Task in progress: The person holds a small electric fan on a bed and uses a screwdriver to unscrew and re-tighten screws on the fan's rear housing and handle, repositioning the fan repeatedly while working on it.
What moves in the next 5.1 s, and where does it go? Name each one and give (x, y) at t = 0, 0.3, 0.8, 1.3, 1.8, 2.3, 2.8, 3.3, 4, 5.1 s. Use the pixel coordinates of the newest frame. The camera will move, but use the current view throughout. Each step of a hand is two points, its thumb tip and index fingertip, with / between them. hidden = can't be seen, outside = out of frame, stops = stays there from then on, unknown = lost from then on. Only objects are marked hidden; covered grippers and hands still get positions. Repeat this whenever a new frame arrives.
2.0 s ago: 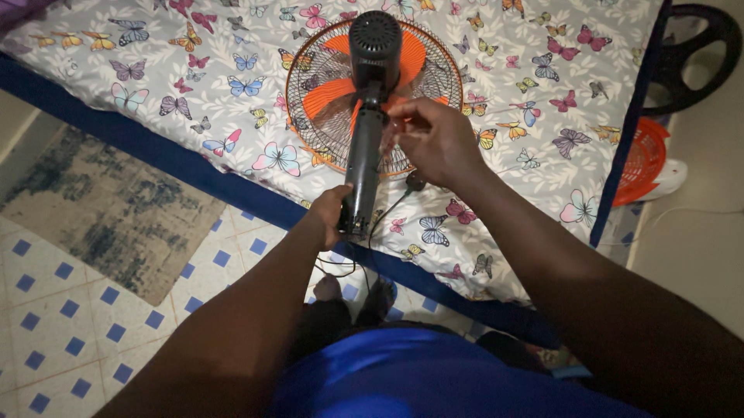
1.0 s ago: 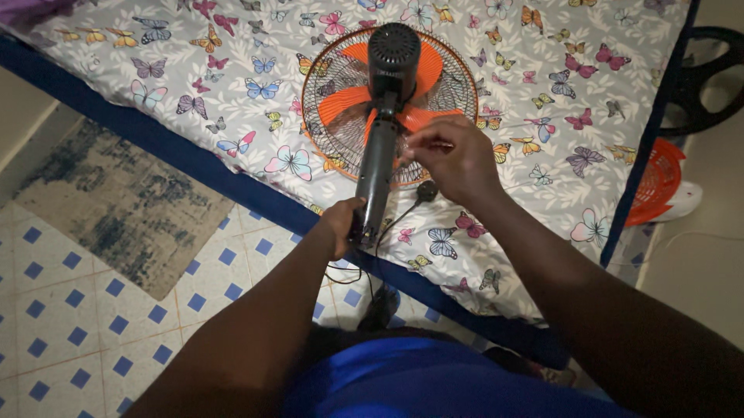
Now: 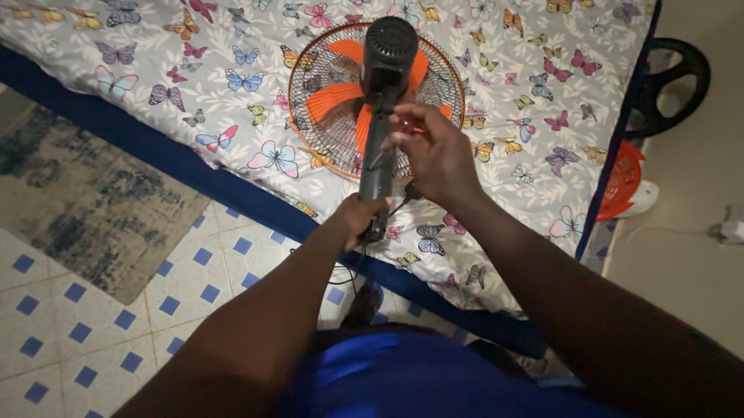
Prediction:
black fan with orange blades: (382, 110) (382, 110) (380, 106) (380, 106) (379, 106) (380, 119) (384, 102) (417, 102) (492, 128) (427, 182)
red-handled screwdriver: (398, 128) (384, 130) (373, 131) (380, 135) (410, 124) (430, 215) (418, 224) (440, 219) (448, 230) (431, 268)
left hand: (391, 201)/(385, 207) (386, 202)/(383, 208) (383, 200)/(379, 206) (382, 202)/(377, 208) (365, 166)/(380, 190) (374, 135)/(395, 159) (407, 125)/(398, 126) (453, 145)/(425, 141) unknown
right hand: (402, 136)/(398, 111) (386, 139)/(383, 114) (374, 142)/(370, 113) (379, 142)/(370, 124) (433, 101)/(435, 91) (403, 197)/(402, 193) (390, 215)/(398, 183) (417, 212)/(415, 192) (457, 195)/(442, 192) (461, 237)/(449, 239)

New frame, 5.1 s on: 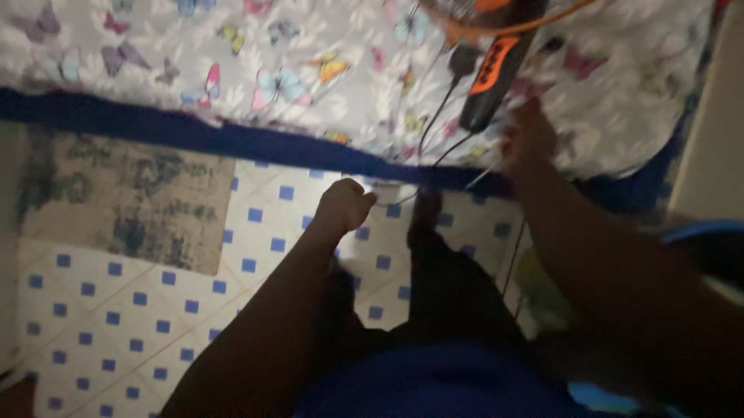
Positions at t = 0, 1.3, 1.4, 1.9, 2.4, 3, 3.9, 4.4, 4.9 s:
black fan with orange blades: (506, 17) (506, 17) (506, 17) (506, 17) (506, 17) outside outside outside outside
red-handled screwdriver: (502, 151) hidden hidden hidden (547, 141) (542, 64) outside outside (431, 32)
left hand: (374, 194)/(362, 193) (342, 287)/(340, 287) (342, 287)/(341, 286) (359, 252)/(360, 257) (459, 115)/(445, 110) (511, 88)/(468, 55) outside outside/(383, 23) outside
right hand: (535, 100)/(519, 108) (362, 207)/(372, 209) (365, 206)/(373, 208) (355, 246)/(361, 247) (513, 126)/(514, 130) (517, 61)/(531, 63) outside outside (396, 69)/outside

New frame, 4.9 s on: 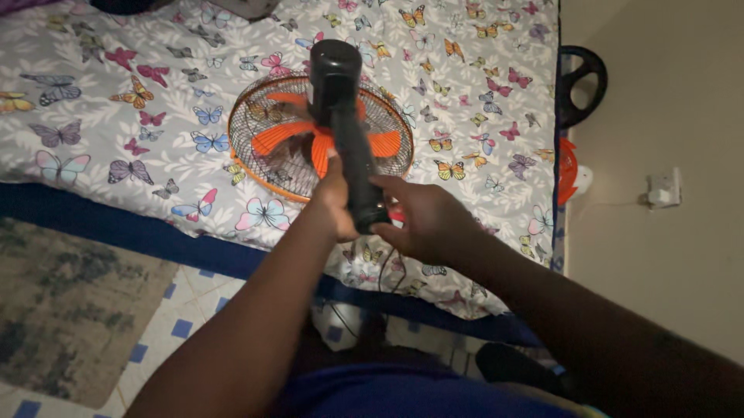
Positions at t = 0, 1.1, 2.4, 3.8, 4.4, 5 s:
black fan with orange blades: (335, 128) (332, 154) (326, 148) (322, 143) stops
red-handled screwdriver: (398, 216) (411, 167) (307, 208) (297, 204) (307, 196) (300, 203)
left hand: (329, 152)/(379, 170) (363, 264)/(358, 246) (340, 263)/(330, 246) (329, 259)/(319, 242) stops
right hand: (374, 233)/(371, 180) (413, 163)/(405, 175) (299, 184)/(299, 197) (291, 216)/(277, 193) (305, 211)/(296, 192) (297, 223)/(287, 201)

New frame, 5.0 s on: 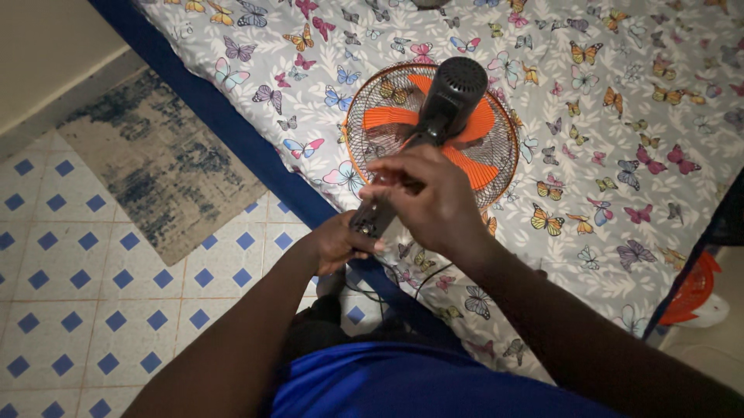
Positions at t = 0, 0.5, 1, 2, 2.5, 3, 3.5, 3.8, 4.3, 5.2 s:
black fan with orange blades: (430, 139) (430, 138) (429, 137) (430, 138) (429, 138) (430, 138) (429, 137) (429, 136) (430, 135) (468, 136)
red-handled screwdriver: (384, 181) (385, 184) (387, 189) (372, 191) (378, 182) (378, 185) (375, 189) (383, 183) (382, 184) (506, 288)
left hand: (381, 247)/(383, 228) (382, 245)/(381, 228) (383, 248)/(384, 230) (385, 247)/(383, 231) (384, 246)/(381, 229) (385, 247)/(382, 230) (384, 248)/(382, 230) (383, 248)/(383, 232) (384, 247)/(384, 230) (467, 160)/(482, 190)
right hand: (372, 198)/(373, 174) (372, 196)/(380, 180) (388, 194)/(388, 181) (384, 193)/(373, 171) (381, 190)/(375, 164) (374, 187)/(371, 167) (379, 193)/(362, 168) (379, 193)/(374, 168) (374, 195)/(371, 178) (507, 228)/(498, 217)

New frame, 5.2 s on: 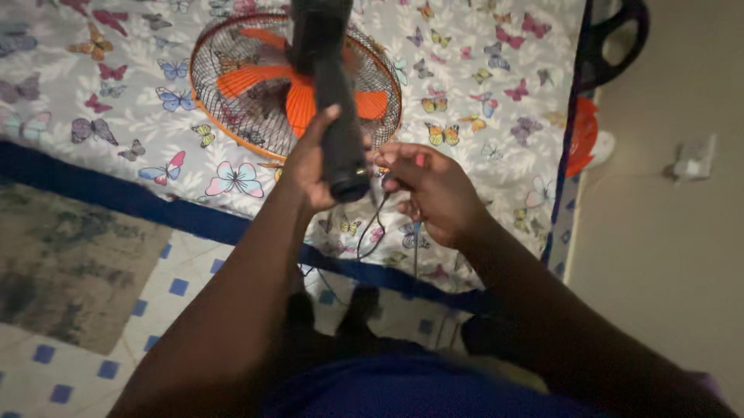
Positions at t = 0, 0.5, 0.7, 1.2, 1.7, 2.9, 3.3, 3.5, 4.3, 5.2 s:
black fan with orange blades: (320, 81) (424, 77) (455, 93) (442, 146) (422, 130) (389, 52) (358, 68) (356, 80) (359, 73) (357, 93)
red-handled screwdriver: (416, 215) (484, 235) (479, 227) (440, 212) (446, 209) (431, 94) (393, 105) (388, 93) hidden (408, 107)
left hand: (330, 107)/(362, 131) (469, 141)/(449, 152) (490, 151)/(458, 155) (470, 136)/(448, 141) (448, 112)/(437, 125) (345, 122)/(371, 101) (320, 189)/(321, 136) (334, 198)/(326, 149) (344, 191)/(337, 138) (339, 184)/(346, 177)
right hand: (392, 159)/(384, 151) (490, 185)/(473, 168) (492, 184)/(478, 171) (437, 174)/(432, 179) (435, 190)/(436, 192) (403, 27)/(405, 45) (344, 51)/(350, 71) (357, 98)/(370, 101) (340, 191)/(346, 137) (421, 74)/(424, 77)

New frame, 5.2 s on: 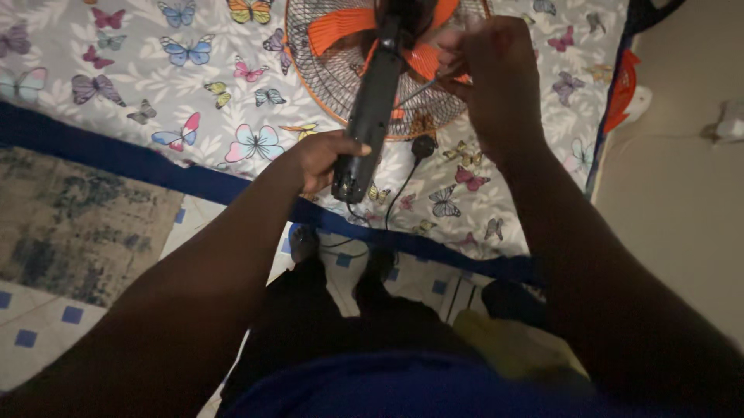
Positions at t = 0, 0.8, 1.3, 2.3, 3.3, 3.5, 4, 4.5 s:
red-handled screwdriver: (453, 67) (409, 90) (404, 80) (399, 68) (397, 75) (390, 84) (387, 100) (382, 88)
left hand: (367, 151)/(372, 143) (394, 161)/(386, 135) (390, 153)/(385, 130) (390, 153)/(388, 133) (385, 155)/(385, 134) (381, 159)/(381, 136) (376, 167)/(376, 140) (380, 162)/(380, 140)
right hand: (473, 29)/(474, 32) (398, 82)/(408, 74) (394, 83)/(409, 77) (397, 94)/(392, 74) (389, 74)/(388, 44) (385, 91)/(384, 63) (377, 103)/(369, 79) (372, 96)/(360, 74)

